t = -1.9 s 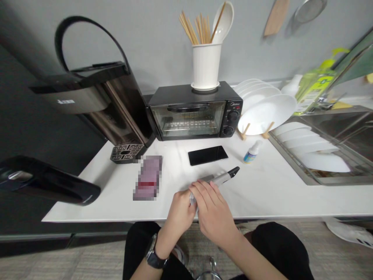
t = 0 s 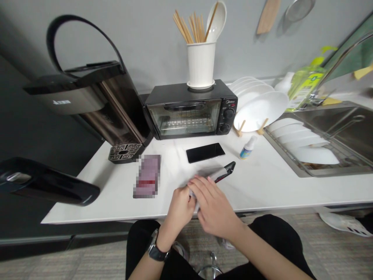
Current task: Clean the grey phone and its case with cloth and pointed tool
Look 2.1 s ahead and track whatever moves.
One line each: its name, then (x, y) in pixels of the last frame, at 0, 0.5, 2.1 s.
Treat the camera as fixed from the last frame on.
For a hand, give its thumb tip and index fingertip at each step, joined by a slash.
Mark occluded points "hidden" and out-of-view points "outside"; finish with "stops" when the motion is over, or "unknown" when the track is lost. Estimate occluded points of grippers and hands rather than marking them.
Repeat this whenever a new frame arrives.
phone in black case: (214, 177) (215, 176) (205, 175)
grey cleaning cloth: (195, 198) (195, 197) (240, 184)
left hand: (192, 192)/(199, 194) (193, 192)/(200, 195) (205, 164)/(203, 166)
right hand: (203, 209)/(188, 184) (205, 208)/(189, 184) (251, 177)/(251, 172)

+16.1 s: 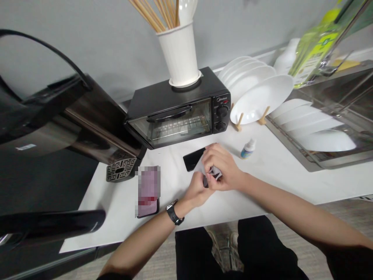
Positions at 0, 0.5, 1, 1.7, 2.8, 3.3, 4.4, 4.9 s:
phone in black case: (210, 177) (210, 167) (216, 185) (215, 180) (219, 179) (212, 186) (218, 181) (216, 180)
grey cleaning cloth: (205, 165) (208, 161) (241, 166) (197, 206) (200, 201) (220, 180) (206, 200) (210, 192)
left hand: (220, 181)/(214, 174) (211, 183)/(212, 176) (207, 194)/(208, 191) (199, 198)/(206, 199) (198, 198)/(207, 199) (204, 194)/(211, 187) (202, 194)/(207, 194) (203, 194)/(208, 192)
right hand: (205, 175)/(207, 174) (202, 166)/(209, 159) (245, 159)/(237, 170) (210, 217)/(188, 199) (209, 203)/(191, 194) (223, 189)/(213, 176) (209, 209)/(194, 190) (217, 195)/(201, 183)

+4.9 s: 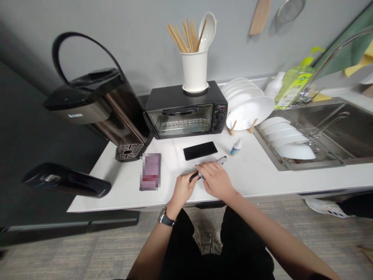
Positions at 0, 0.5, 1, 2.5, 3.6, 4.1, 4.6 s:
grey cleaning cloth: (202, 174) hidden hidden (192, 194) (197, 181) (216, 164) (191, 188)
right hand: (207, 178)/(196, 167) (192, 192)/(182, 175) (211, 176)/(201, 163) (188, 191)/(185, 173) (189, 182)/(190, 170) (209, 168)/(209, 160) (182, 191)/(181, 172)

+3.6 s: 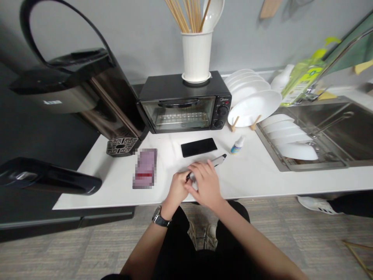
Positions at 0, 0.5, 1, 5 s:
grey cleaning cloth: (194, 181) (215, 163) (188, 188) (188, 181)
left hand: (193, 175)/(196, 180) (198, 174)/(202, 171) unknown
right hand: (186, 182)/(188, 168) (208, 167)/(208, 158) (178, 191)/(178, 171) (192, 186)/(183, 168)

